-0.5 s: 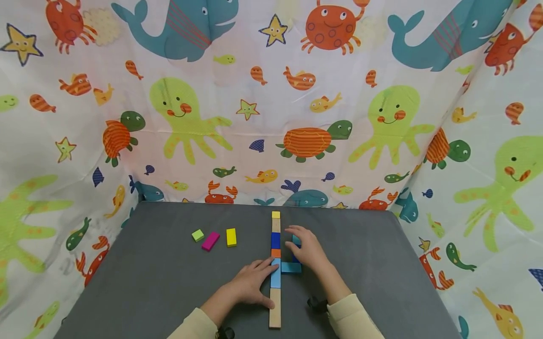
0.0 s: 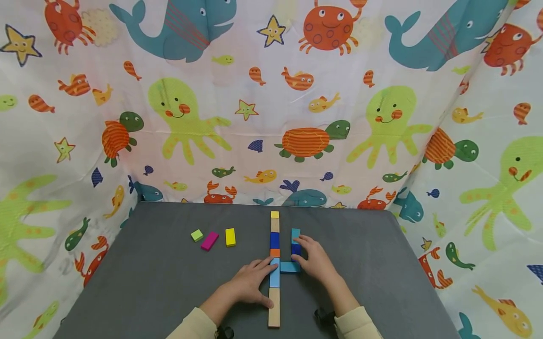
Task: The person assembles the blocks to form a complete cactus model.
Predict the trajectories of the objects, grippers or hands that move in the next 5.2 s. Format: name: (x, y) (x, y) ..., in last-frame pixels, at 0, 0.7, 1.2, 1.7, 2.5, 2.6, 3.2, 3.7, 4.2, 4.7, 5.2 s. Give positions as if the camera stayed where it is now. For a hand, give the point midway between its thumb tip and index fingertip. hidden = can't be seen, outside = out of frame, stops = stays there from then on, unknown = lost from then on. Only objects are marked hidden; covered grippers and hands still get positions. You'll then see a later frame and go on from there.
yellow rectangular block: (230, 237) (230, 237) (230, 237) (231, 237) (235, 241) (236, 240) (253, 245) (260, 248) stops
left hand: (280, 282) (282, 273) (260, 252) (240, 243) (236, 238) (236, 238) (254, 244) (261, 247) (264, 248) (264, 247) (255, 245)

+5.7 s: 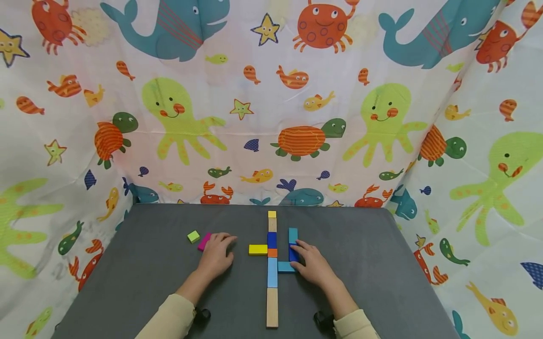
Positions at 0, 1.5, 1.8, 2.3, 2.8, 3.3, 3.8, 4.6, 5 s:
magenta rectangular block: (204, 242) (210, 242) (209, 241) (215, 236) (228, 233) (237, 234) (244, 234) (250, 235) (253, 236)
left hand: (237, 243) (215, 242) (214, 241) (218, 233) (231, 230) (240, 233) (246, 232) (253, 233) (255, 234)

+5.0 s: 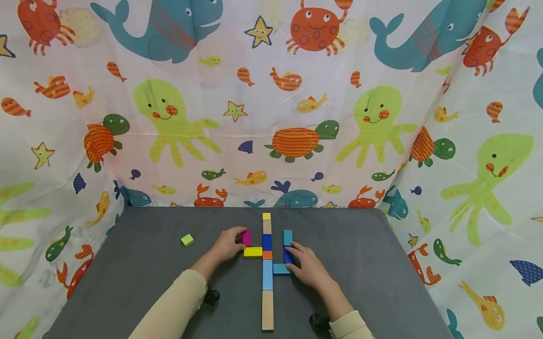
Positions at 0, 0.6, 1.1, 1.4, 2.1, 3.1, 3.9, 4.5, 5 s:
lime green cube: (187, 240) (187, 240) (187, 240) (187, 240) hidden (190, 240) (193, 242) (199, 240) (216, 228)
left hand: (249, 236) (249, 236) (237, 233) (231, 231) (213, 232) (196, 236) (197, 238) (201, 239) (218, 227)

